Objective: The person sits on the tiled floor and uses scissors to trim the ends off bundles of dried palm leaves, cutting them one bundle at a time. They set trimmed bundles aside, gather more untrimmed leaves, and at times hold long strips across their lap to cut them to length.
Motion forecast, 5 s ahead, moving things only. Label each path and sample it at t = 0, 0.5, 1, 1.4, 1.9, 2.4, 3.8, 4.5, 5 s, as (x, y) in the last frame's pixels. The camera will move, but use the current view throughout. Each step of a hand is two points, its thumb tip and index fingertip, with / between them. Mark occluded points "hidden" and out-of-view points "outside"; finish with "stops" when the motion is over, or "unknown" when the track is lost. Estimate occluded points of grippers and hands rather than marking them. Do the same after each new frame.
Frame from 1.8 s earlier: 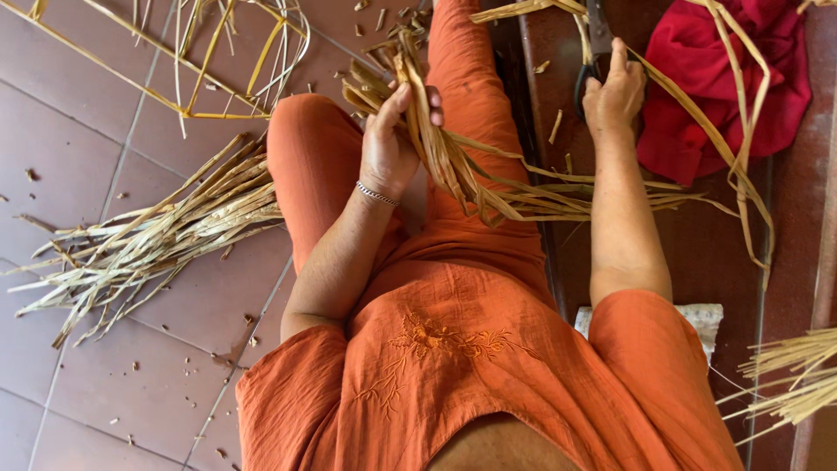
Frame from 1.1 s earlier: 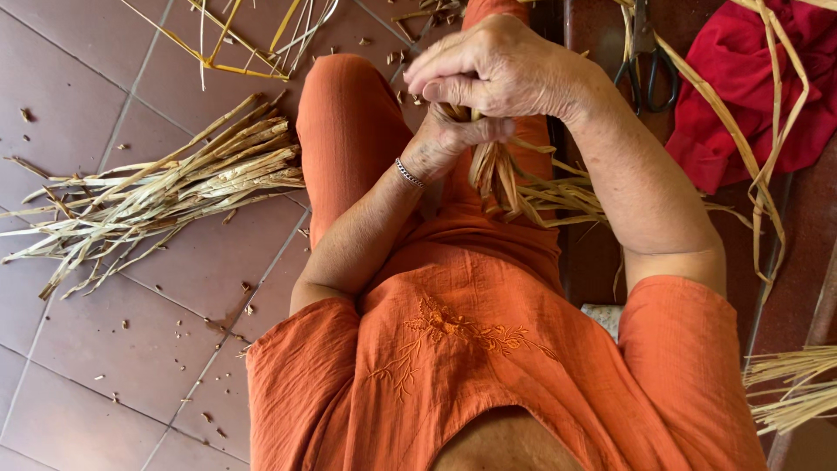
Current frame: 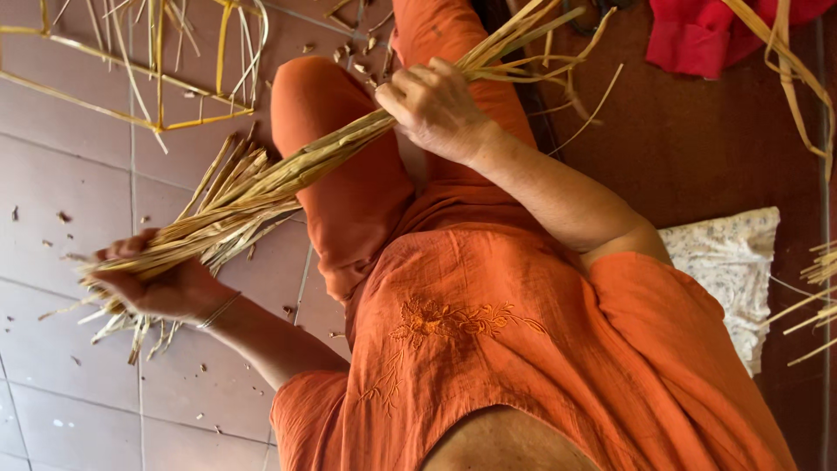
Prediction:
black-handled scissors: (588, 13) (588, 13) (588, 13) (588, 13) outside outside (388, 2) outside outside
bundle of dried palm leaves: (333, 148) (395, 91) (343, 37) outside outside (256, 13) (285, 103) (260, 157) (187, 144)
left hand: (90, 282)/(96, 263) (157, 234)/(99, 249) (359, 39)/outside outside/(296, 5) (273, 16)/outside (263, 61)/(268, 32) (278, 135)/(269, 104) (251, 182)/(255, 163) (172, 181)/(193, 158)
right hand: (390, 98)/(388, 92) (387, 49)/(417, 65) outside outside outside outside (449, 85)/(446, 4) outside (493, 5)/(422, 5)

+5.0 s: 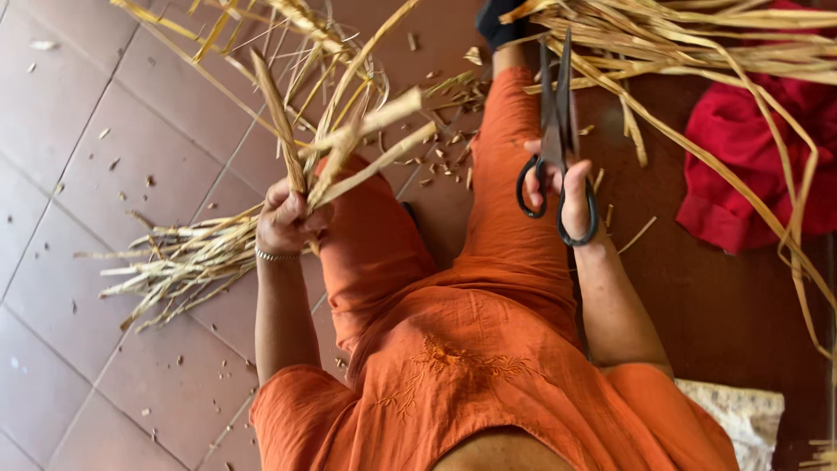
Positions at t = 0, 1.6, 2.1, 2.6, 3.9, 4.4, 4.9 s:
black-handled scissors: (557, 140) (438, 148) (427, 154) (572, 169) (557, 228) stops
left hand: (290, 199)/(312, 188) (174, 246)/(174, 246) unknown
right hand: (589, 166)/(528, 146) (538, 127)/(508, 148) (551, 134)/(526, 154) (644, 185)/(655, 175) unknown

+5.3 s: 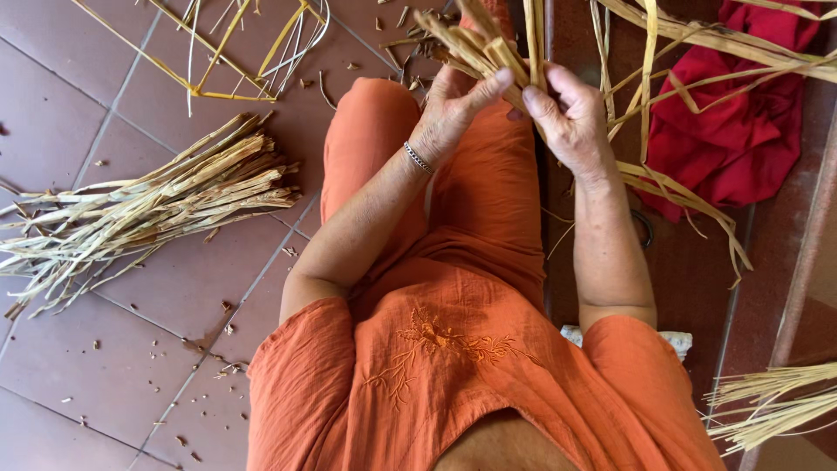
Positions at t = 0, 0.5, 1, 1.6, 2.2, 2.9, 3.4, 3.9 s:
bundle of dried palm leaves: (521, 85) (519, 86) (514, 68) (492, 70) (487, 83) (436, 144) (406, 168) (407, 167)
left hand: (503, 81)/(494, 40) (494, 80)/(494, 66) (493, 85)/(483, 46) (490, 74)/(493, 75) (451, 55)/(464, 36) (310, 48)/(336, 40) (280, 55)/(299, 49) (346, 70)/(352, 64)
right hand: (531, 90)/(522, 70) (519, 79)/(523, 70) (509, 75)/(518, 60) (492, 84)/(495, 67) (496, 105)/(497, 84) (503, 202)/(517, 187) (618, 338)/(628, 313) (566, 255)/(582, 235)

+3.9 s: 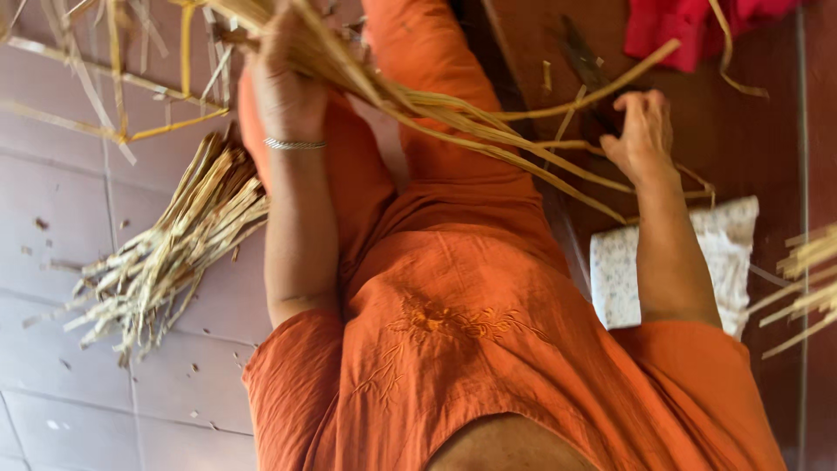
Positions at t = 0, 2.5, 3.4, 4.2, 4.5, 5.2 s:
black-handled scissors: (591, 81) (427, 42) (454, 36) (442, 35) (437, 27) (430, 40)
bundle of dried palm leaves: (386, 94) (409, 70) hidden (399, 55) (403, 56) (414, 60)
left hand: (278, 7)/outside outside/(368, 25) unknown
right hand: (605, 134)/(619, 104) (455, 68)/outside (491, 64)/(452, 18) (456, 59)/(455, 19) (453, 48)/(450, 11) (454, 84)/(452, 18)

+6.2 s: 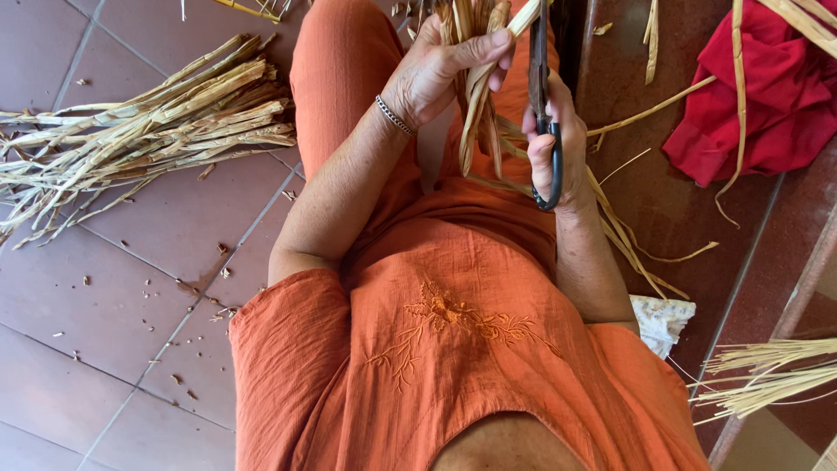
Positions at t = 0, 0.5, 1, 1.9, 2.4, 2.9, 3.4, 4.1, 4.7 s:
black-handled scissors: (541, 102) (542, 94) (543, 64) (546, 53) (557, 76) (525, 87) (548, 98) (594, 75) (559, 48)
bundle of dried palm leaves: (481, 89) (482, 85) (490, 75) (505, 68) (488, 81) (489, 88) (487, 88) (490, 102) (500, 110)
left hand: (503, 36)/(510, 39) (499, 25)/(512, 26) (503, 38)/(514, 28) (508, 31)/(530, 17) (503, 16)/outside (504, 65)/outside (505, 31)/(509, 42) (508, 54)/(506, 52) (517, 69)/(518, 59)
right hand: (542, 140)/(534, 68) (536, 118)/(530, 82) (495, 80)/(551, 21) (507, 54)/(554, 4) (521, 101)/(561, 41) (510, 130)/(534, 78) (564, 138)/(540, 69) (564, 99)/(594, 30) (545, 112)/(560, 6)

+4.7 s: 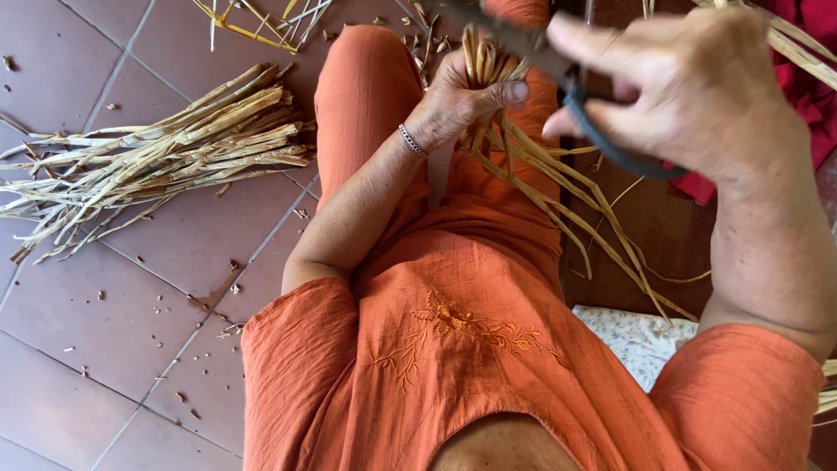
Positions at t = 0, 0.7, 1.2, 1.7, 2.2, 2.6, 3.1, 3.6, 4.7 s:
black-handled scissors: (556, 72) (722, 109) (691, 188) (708, 183) (708, 183) (708, 183) (708, 183) hidden (697, 181)
bundle of dried palm leaves: (504, 131) (483, 117) (393, 95) (390, 121) (418, 130) (455, 110) (473, 108) (414, 64) (339, 77)
left hand: (519, 93)/(520, 84) (424, 18)/(431, 34) outside (178, 34)/(200, 26) (145, 133)/(156, 125) (146, 134)/(100, 134) (482, 109)/(528, 30) (439, 53)/(439, 52) (369, 9)/(385, 14)
right hand: (546, 130)/(556, 35) (688, 111)/(726, 76) (667, 212)/(705, 187) (436, 187)/(456, 104) (515, 154)/(523, 134) (515, 115)/(536, 102) (509, 63)/(516, 74) unknown

